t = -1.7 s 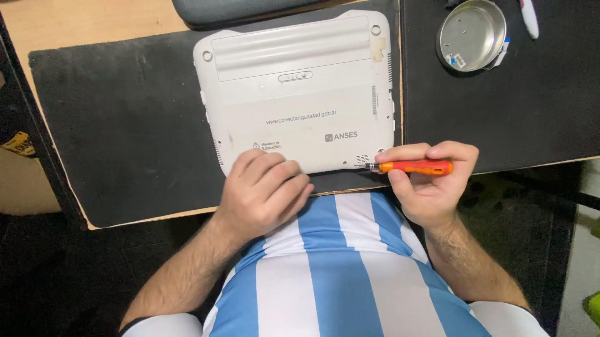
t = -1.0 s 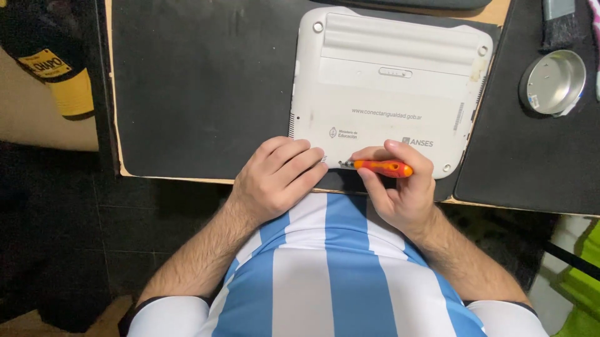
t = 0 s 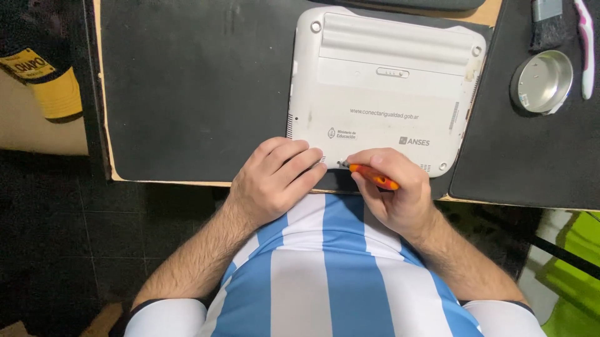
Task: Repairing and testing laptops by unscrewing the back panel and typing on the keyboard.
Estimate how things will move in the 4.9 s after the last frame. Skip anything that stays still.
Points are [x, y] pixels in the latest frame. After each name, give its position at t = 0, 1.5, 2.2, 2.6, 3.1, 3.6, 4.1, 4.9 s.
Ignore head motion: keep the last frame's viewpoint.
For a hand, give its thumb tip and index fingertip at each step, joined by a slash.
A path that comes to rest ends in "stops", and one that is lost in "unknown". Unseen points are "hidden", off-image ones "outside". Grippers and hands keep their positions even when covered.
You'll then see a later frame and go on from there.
orange-handled screwdriver: [369, 174] [364, 173] [353, 171] [347, 170] [345, 172] [338, 168] [344, 169] [339, 167]
left hand: [325, 173]/[324, 167] [324, 173]/[326, 167] [308, 164]/[313, 171] [307, 165]/[312, 172] [310, 166]/[314, 171] stops
right hand: [351, 170]/[370, 153] [349, 172]/[362, 157] [371, 161]/[378, 186] [338, 184]/[387, 187] [337, 191]/[381, 184] [338, 183]/[376, 184] [343, 184]/[378, 182] [362, 163]/[380, 185]

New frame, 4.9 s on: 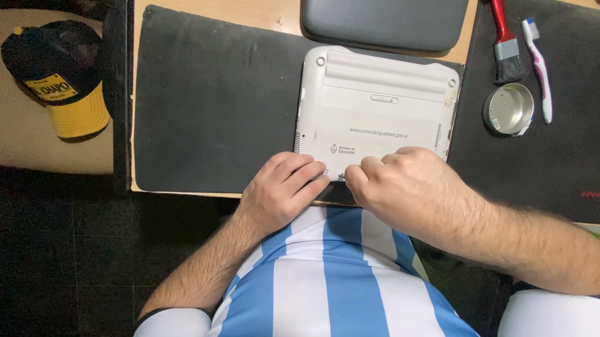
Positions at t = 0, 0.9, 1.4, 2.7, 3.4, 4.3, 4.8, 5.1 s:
orange-handled screwdriver: [343, 177] hidden hidden hidden hidden [430, 188] [433, 194] [436, 190]
left hand: [320, 176]/[323, 179] [318, 174]/[322, 179] [323, 175]/[320, 179] [322, 175]/[321, 179] [319, 174]/[321, 180] [387, 178]/[388, 186] [389, 193]/[392, 186] [387, 192]/[390, 186]
right hand: [364, 173]/[380, 192] [372, 176]/[369, 191] [372, 176]/[365, 191] [373, 181]/[363, 191] [388, 175]/[372, 194] [440, 192]/[438, 189] [417, 191]/[424, 181] [419, 187]/[424, 184]

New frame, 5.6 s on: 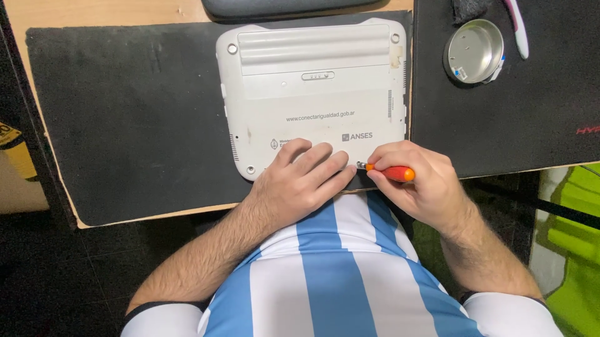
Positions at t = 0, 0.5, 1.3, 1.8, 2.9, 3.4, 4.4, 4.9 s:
orange-handled screwdriver: [388, 171] [389, 170] [365, 167] [371, 168] [369, 168] stops
left hand: [345, 178]/[348, 171] [344, 178]/[348, 170] [340, 162]/[348, 168] [340, 163]/[347, 168] stops
right hand: [369, 168]/[374, 166] [371, 167]/[377, 163] [375, 175]/[395, 189] [363, 179]/[411, 181] [362, 177]/[404, 180] [358, 179]/[402, 178] [360, 170]/[402, 178] [389, 166]/[380, 175]

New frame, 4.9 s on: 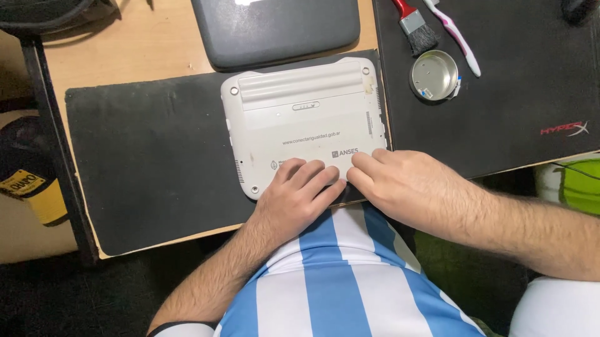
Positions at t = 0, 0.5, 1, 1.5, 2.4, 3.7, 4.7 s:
white laptop with orange star sticker: [305, 126] [305, 126] [305, 126] [305, 126] [305, 126] [227, 167] [190, 159]
orange-handled screwdriver: [353, 176] [350, 177] hidden hidden [421, 126] [445, 104] [445, 104]
left hand: [335, 178]/[337, 181] [333, 192]/[339, 184] [333, 192]/[339, 183] [333, 192]/[338, 184] [329, 183]/[329, 169] [109, 220]/[200, 132] [198, 183]/[167, 155]
right hand: [376, 175]/[369, 183] [365, 184]/[373, 181] [366, 185]/[365, 177] [366, 182]/[369, 181] [420, 131]/[424, 133] [274, 232]/[249, 197] [318, 142]/[312, 132]

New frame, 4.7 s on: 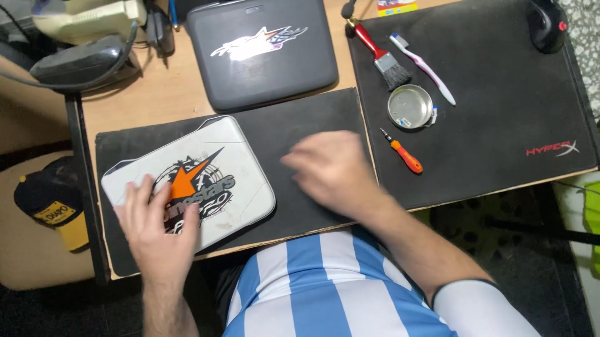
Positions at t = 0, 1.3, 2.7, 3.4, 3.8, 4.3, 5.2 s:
white laptop with orange star sticker: [189, 187] [193, 187] [193, 187] [193, 187] [193, 187] [198, 188] [209, 180]
laptop with dark gray lid and no keyboard: [263, 50] [274, 43] [352, 139] [348, 116] [352, 110] [346, 110] [344, 109]
left hand: [193, 207]/[168, 184] [238, 44]/[209, 11] [304, 207]/[331, 143] [255, 2]/[250, 13] [265, 32]/[276, 27] [196, 184]/[160, 150] [186, 265]/[173, 202]
right hand: [296, 169]/[287, 160] [325, 79]/[340, 48] [393, 187]/[417, 158] [396, 189]/[406, 170] [404, 187]/[415, 168] [307, 220]/[301, 210] [299, 210]/[289, 197]

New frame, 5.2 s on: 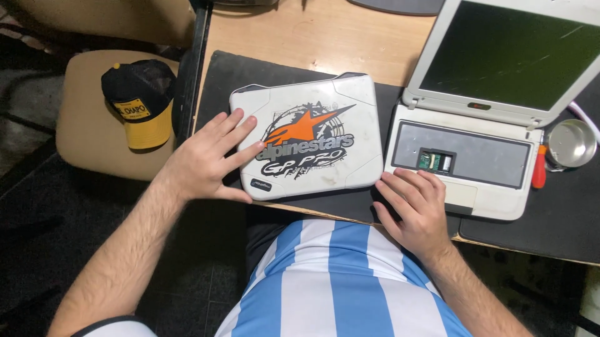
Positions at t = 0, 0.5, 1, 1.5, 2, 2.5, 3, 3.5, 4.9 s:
white laptop with orange star sticker: [306, 138] [305, 138] [305, 129] [304, 103] stops
left hand: [255, 208]/[267, 145] [249, 210]/[262, 144] [194, 68]/[230, 61] [302, 126]/[281, 79] [306, 179]/[272, 116] [315, 163]/[305, 137] [304, 160]/[300, 146] [311, 161]/[293, 132] [310, 160]/[285, 130]
right hand: [376, 200]/[375, 184] [375, 203]/[372, 188] [378, 198]/[373, 185] [344, 194]/[357, 151] [320, 170]/[335, 111] [326, 161]/[326, 140] [309, 172]/[314, 148] [313, 177]/[319, 154] [312, 181]/[321, 143]

